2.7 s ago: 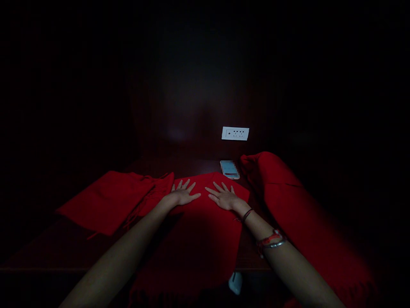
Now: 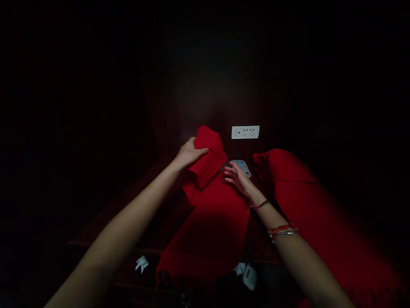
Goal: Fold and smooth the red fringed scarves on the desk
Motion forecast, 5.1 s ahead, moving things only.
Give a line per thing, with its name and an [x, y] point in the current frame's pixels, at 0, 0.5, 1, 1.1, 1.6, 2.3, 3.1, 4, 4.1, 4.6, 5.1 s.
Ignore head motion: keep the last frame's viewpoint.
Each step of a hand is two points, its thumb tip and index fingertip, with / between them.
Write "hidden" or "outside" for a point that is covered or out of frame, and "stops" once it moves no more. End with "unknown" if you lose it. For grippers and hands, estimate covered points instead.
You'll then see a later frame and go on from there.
red fringed scarf: [208, 197] [221, 197] [226, 195] [229, 198] [226, 194] [218, 197] [207, 206] [204, 203] [204, 204] [198, 202] [197, 203]
left hand: [206, 149]/[199, 142] [212, 183]/[213, 176] [215, 191]/[218, 182] [215, 193]/[219, 186] [207, 193]/[211, 184] [197, 188]/[199, 184] [192, 199]/[205, 184] [190, 196]/[198, 180] [189, 195]/[197, 182] [174, 200]/[185, 195] [192, 193]/[191, 181]
right hand: [234, 165]/[227, 163] [248, 165]/[247, 163] [287, 148]/[283, 148] [287, 156]/[286, 153] [278, 155]/[279, 150] [307, 152]/[318, 146] [214, 180]/[218, 178] [212, 177]/[206, 171] [211, 177]/[205, 174] [206, 180]/[203, 179] [203, 181]/[204, 176]

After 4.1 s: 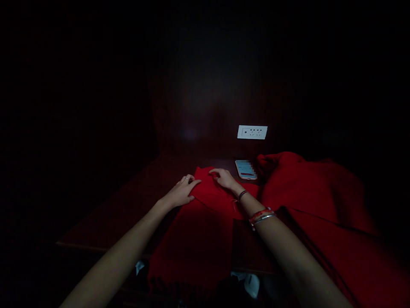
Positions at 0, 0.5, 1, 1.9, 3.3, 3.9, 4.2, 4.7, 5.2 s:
red fringed scarf: [208, 205] [201, 204] [201, 205] [200, 206] [210, 203] [209, 202] [206, 200] [207, 193] [209, 194]
left hand: [193, 196]/[202, 182] [177, 200]/[188, 195] [196, 194]/[194, 181] [192, 189]/[196, 180] [208, 189]/[205, 179] [206, 187]/[204, 178] [199, 186]/[198, 176] [187, 185]/[186, 176] [186, 184]/[186, 176]
right hand: [217, 178]/[209, 174] [211, 180]/[207, 179] [207, 181]/[208, 176] [207, 186]/[207, 178] [226, 194]/[228, 181] [229, 196]/[235, 186] [237, 199]/[240, 190] [275, 199]/[273, 187] [308, 208]/[306, 203]

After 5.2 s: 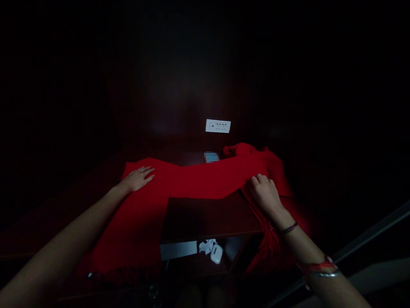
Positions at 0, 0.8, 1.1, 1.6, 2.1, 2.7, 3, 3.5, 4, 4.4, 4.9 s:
red fringed scarf: [176, 183] [178, 181] [178, 185] [163, 187] [169, 185] [174, 188] [174, 188] [175, 188] [172, 189] [174, 190] [177, 191]
left hand: [153, 177]/[154, 169] [153, 176]/[153, 169] [155, 175]/[157, 169] [156, 176]/[156, 170] [167, 175]/[166, 168] [164, 174]/[162, 168] [152, 170]/[148, 166] [173, 181]/[174, 173] [154, 172]/[147, 167] [153, 169]/[146, 163] [162, 168]/[160, 162]
right hand: [253, 185]/[252, 181] [266, 181]/[263, 179] [235, 181]/[235, 183] [166, 183]/[170, 173] unknown

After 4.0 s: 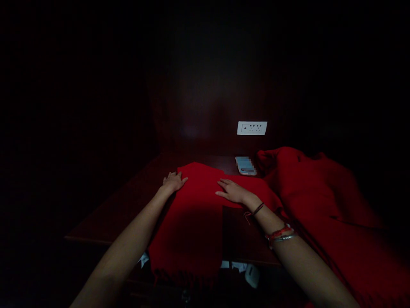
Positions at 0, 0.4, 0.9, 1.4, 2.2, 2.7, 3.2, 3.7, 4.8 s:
red fringed scarf: [204, 195] [206, 196] [210, 199] [212, 200] [215, 200] [207, 192] [205, 192] [206, 194] [201, 195]
left hand: [187, 177]/[180, 171] [186, 173]/[180, 168] [195, 173]/[192, 167] [197, 173]/[198, 168] [205, 185]/[207, 178] [196, 180]/[198, 173] [194, 177]/[197, 174] [198, 183]/[198, 174] [180, 169]/[177, 165]
right hand: [216, 191]/[218, 181] [232, 177]/[234, 178] [242, 176]/[243, 179] [244, 175]/[242, 173] [241, 187]/[238, 185] [239, 172]/[236, 165] [220, 192]/[217, 192] [217, 191]/[219, 180] [203, 189]/[208, 180]

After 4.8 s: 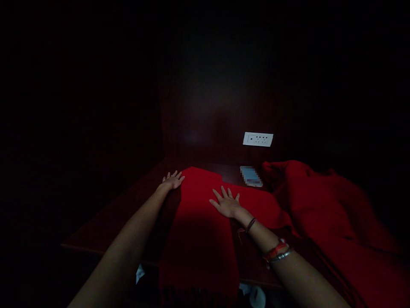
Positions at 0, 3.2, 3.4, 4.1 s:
red fringed scarf: [205, 205] [332, 193] [326, 203] [333, 191]
left hand: [185, 176]/[181, 172] [262, 184]/[255, 177] unknown
right hand: [209, 199]/[213, 190] [349, 147]/[338, 144] [361, 171]/[355, 168] [394, 149]/[377, 149]

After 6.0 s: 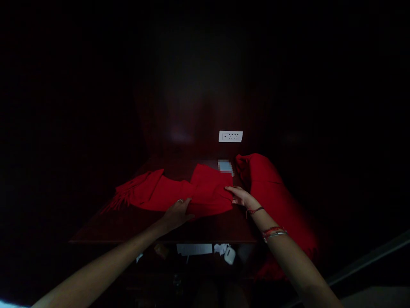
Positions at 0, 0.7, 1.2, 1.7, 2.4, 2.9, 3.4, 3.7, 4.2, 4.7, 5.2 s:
red fringed scarf: [192, 192] [198, 196] [206, 197] [205, 200] [203, 195] [195, 199] [194, 197] [199, 198] [201, 196] [194, 196] [198, 197]
left hand: [194, 214]/[192, 200] [202, 216]/[204, 201] [201, 196]/[201, 188] [202, 190]/[192, 181] [200, 178]/[195, 173] [152, 187]/[141, 181] [161, 178]/[158, 169] [194, 187]/[195, 177] [193, 182]/[193, 175] [197, 185]/[187, 178] [200, 185]/[198, 177]
right hand: [225, 189]/[224, 188] [232, 203]/[237, 180] [232, 202]/[234, 191] [221, 190]/[226, 184] [219, 187]/[224, 181] [205, 193]/[207, 183] [210, 190]/[209, 187] [210, 187]/[209, 189] [215, 171]/[213, 173] [205, 161]/[204, 160] [204, 164]/[203, 161]

